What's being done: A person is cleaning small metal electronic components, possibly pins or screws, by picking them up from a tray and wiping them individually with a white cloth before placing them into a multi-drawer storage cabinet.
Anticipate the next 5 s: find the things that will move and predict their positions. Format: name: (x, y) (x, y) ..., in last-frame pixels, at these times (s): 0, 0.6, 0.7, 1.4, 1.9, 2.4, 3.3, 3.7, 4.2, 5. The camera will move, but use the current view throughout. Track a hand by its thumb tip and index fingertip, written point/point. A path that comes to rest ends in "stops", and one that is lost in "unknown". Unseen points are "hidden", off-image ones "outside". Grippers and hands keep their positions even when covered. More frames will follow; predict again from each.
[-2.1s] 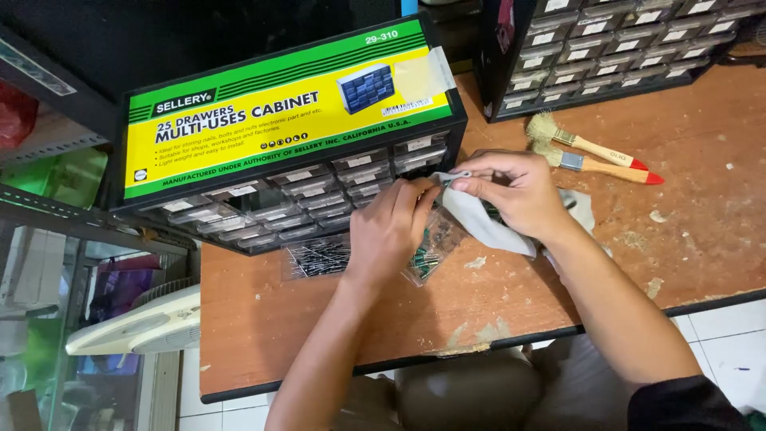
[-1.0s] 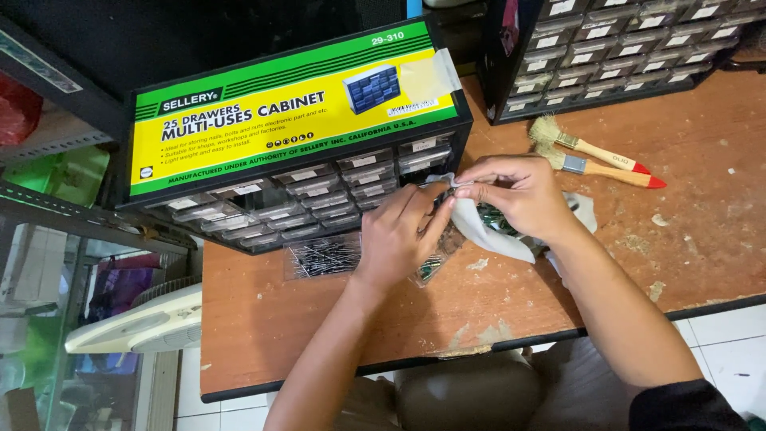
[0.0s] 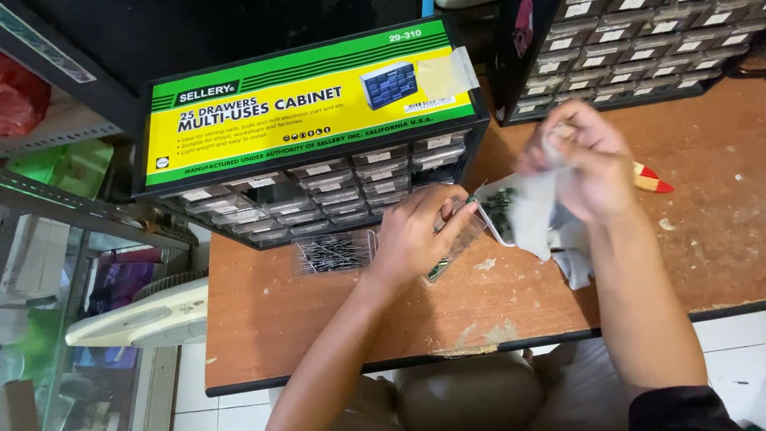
white cloth: (541, 215) (562, 238) (566, 238) (516, 223) (512, 228) (509, 231) stops
left hand: (470, 206)/(460, 202) (460, 214)/(463, 195) (454, 207)/(466, 196) (446, 196)/(465, 180) (456, 200)/(462, 187) (464, 198)/(461, 184) (464, 192)/(455, 184) (455, 191)/(455, 188) (453, 190)/(449, 188) (450, 187)/(449, 184)
right hand: (548, 140)/(547, 139) (516, 191)/(506, 190) (514, 191)/(522, 180) (489, 173)/(495, 160) (473, 190)/(469, 178) (480, 188)/(468, 184) (468, 183)/(472, 162) (470, 181)/(478, 167) (461, 189)/(466, 181) (475, 191)/(476, 168)

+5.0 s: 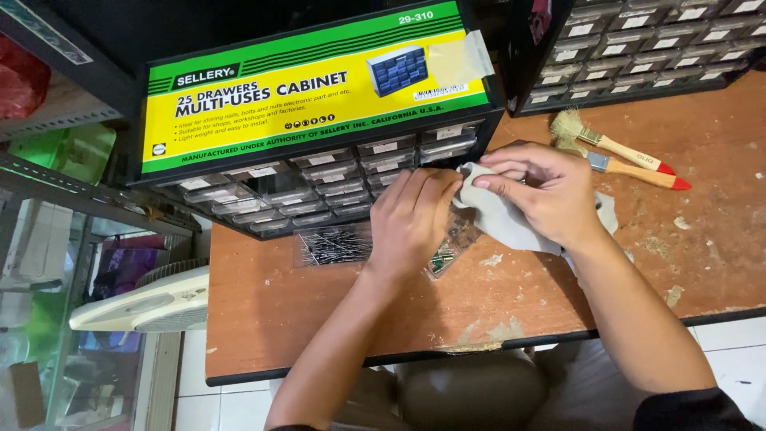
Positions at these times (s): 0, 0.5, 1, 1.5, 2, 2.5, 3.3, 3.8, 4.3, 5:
white cloth: (512, 225) (510, 222) (506, 225) (507, 225) (509, 226) (515, 229) (505, 226) (507, 217) (567, 242) (567, 242)
left hand: (457, 180)/(456, 178) (452, 182)/(450, 180) (453, 183)/(452, 181) (457, 181)/(453, 177) (456, 183)/(455, 181) (461, 189)/(464, 176) (459, 192)/(452, 180) (461, 187)/(465, 184) (462, 188)/(470, 179) (453, 231)/(459, 239)
right hand: (483, 185)/(485, 161) (470, 186)/(471, 174) (470, 190)/(470, 174) (472, 187)/(474, 173) (465, 189)/(466, 176) (463, 182)/(463, 178) (469, 186)/(469, 179) (492, 173)/(490, 166) (488, 188)/(483, 184) (541, 162)/(535, 156)

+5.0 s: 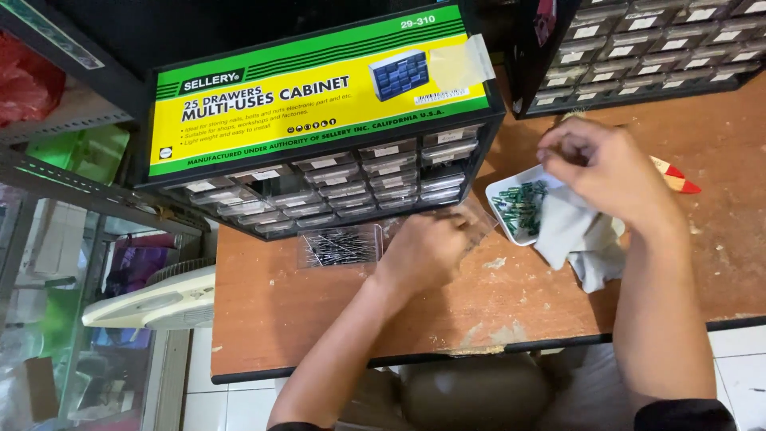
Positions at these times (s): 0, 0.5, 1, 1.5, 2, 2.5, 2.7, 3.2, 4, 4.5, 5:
small green component with wire leads: hidden hidden hidden hidden hidden (471, 197) (476, 197) (474, 207) (477, 190) (488, 188) (479, 185)
left hand: (457, 234)/(462, 242) (451, 265)/(448, 263) (449, 262)/(450, 260) (449, 254)/(445, 259) (453, 237)/(471, 227) (469, 206)/(471, 184) (476, 209)/(471, 172) (466, 197)/(464, 176) (464, 191)/(460, 176) (477, 206)/(485, 188) (461, 204)/(475, 181)
right hand: (545, 165)/(540, 159) (497, 190)/(492, 186) (485, 200)/(479, 195) (485, 197)/(479, 193) (490, 192)/(482, 186) (476, 210)/(472, 196) (473, 207)/(466, 192) (504, 194)/(492, 192) (466, 198)/(459, 192) (480, 199)/(484, 205) (484, 192)/(470, 179)

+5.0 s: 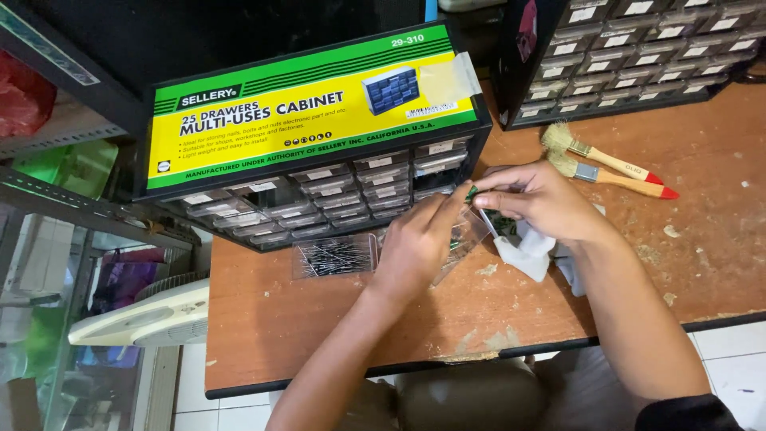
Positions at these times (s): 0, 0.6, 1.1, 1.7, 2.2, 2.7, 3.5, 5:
white cloth: (536, 253) (536, 253) (536, 253) (514, 232) (518, 235) (524, 232) (526, 237) (524, 242)
left hand: (455, 211)/(468, 189) (454, 195)/(473, 192) (469, 208)/(473, 194) (472, 206)/(477, 195) (458, 198)/(463, 189) stops
right hand: (476, 199)/(463, 187) (482, 208)/(482, 196) (480, 204)/(482, 190) (486, 187)/(492, 170) (468, 206)/(475, 200) (512, 187)/(491, 182) (475, 206)/(469, 187) (478, 212)/(467, 202)

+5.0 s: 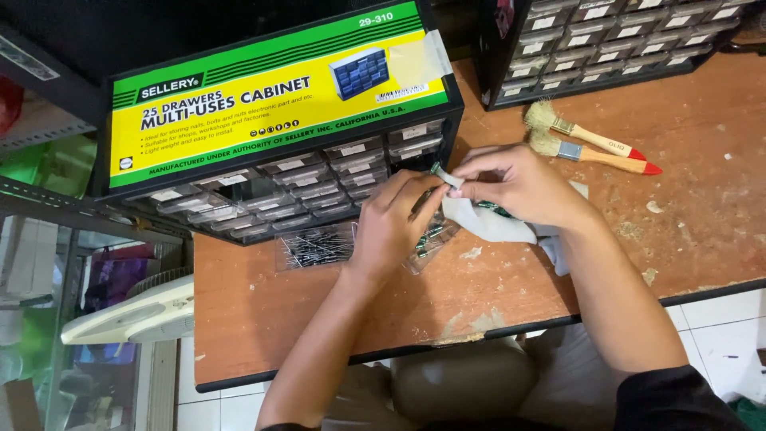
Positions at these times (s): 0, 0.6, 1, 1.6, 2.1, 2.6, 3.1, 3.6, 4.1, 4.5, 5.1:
white cloth: (500, 225) (499, 217) (502, 220) (508, 208) (543, 226) (558, 221) (524, 221) (509, 210) (501, 217) (504, 215) (503, 210)
small green component with wire leads: (436, 166) (429, 161) (429, 163) (430, 163) (441, 170) (447, 170) (457, 171) (466, 172) (462, 172) (452, 182) (455, 176)
left hand: (442, 186)/(441, 184) (440, 184)/(438, 177) (432, 182)/(433, 177) (438, 185)/(434, 176) (448, 196)/(448, 180) (445, 192)/(451, 183) (454, 191)/(461, 183) (446, 191)/(457, 185) (439, 191)/(455, 186) (438, 189)/(452, 185) (433, 186)/(447, 176)
right hand: (457, 196)/(446, 186) (456, 185)/(450, 172) (471, 171)/(456, 172) (496, 149)/(485, 146) (482, 181)/(473, 175) (518, 162)/(511, 159) (463, 179)/(455, 174) (503, 152)/(484, 140) (491, 156)/(463, 146) (466, 180)/(458, 161) (477, 168)/(467, 153)

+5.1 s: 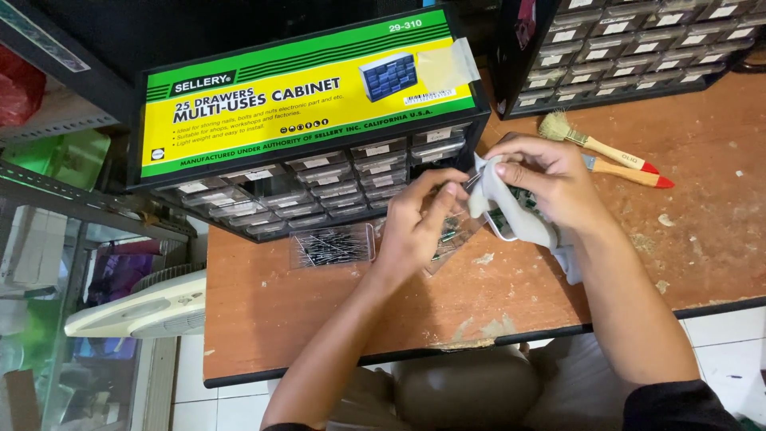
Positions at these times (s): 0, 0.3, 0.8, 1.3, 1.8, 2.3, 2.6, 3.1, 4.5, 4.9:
white cloth: (519, 215) (519, 225) (518, 226) (520, 225) (515, 229) (515, 226) (515, 226) (554, 222) (517, 213) (519, 214)
small green component with wire leads: hidden (444, 194) hidden hidden hidden (436, 188) (435, 188) (437, 190) (469, 197) (457, 303)
left hand: (452, 189)/(466, 180) (468, 194)/(470, 184) (465, 192)/(465, 183) (464, 195)/(464, 191) (461, 185)/(467, 180) (467, 186)/(462, 175) (461, 183)/(458, 176) (462, 193)/(462, 181) (462, 201)/(482, 190) (454, 200)/(469, 192)
right hand: (494, 173)/(485, 159) (485, 186)/(474, 175) (482, 188)/(471, 173) (492, 182)/(483, 175) (470, 198)/(465, 186) (478, 185)/(477, 174) (480, 185)/(477, 178) (537, 149)/(523, 159) (490, 170)/(496, 153) (484, 169)/(492, 156)

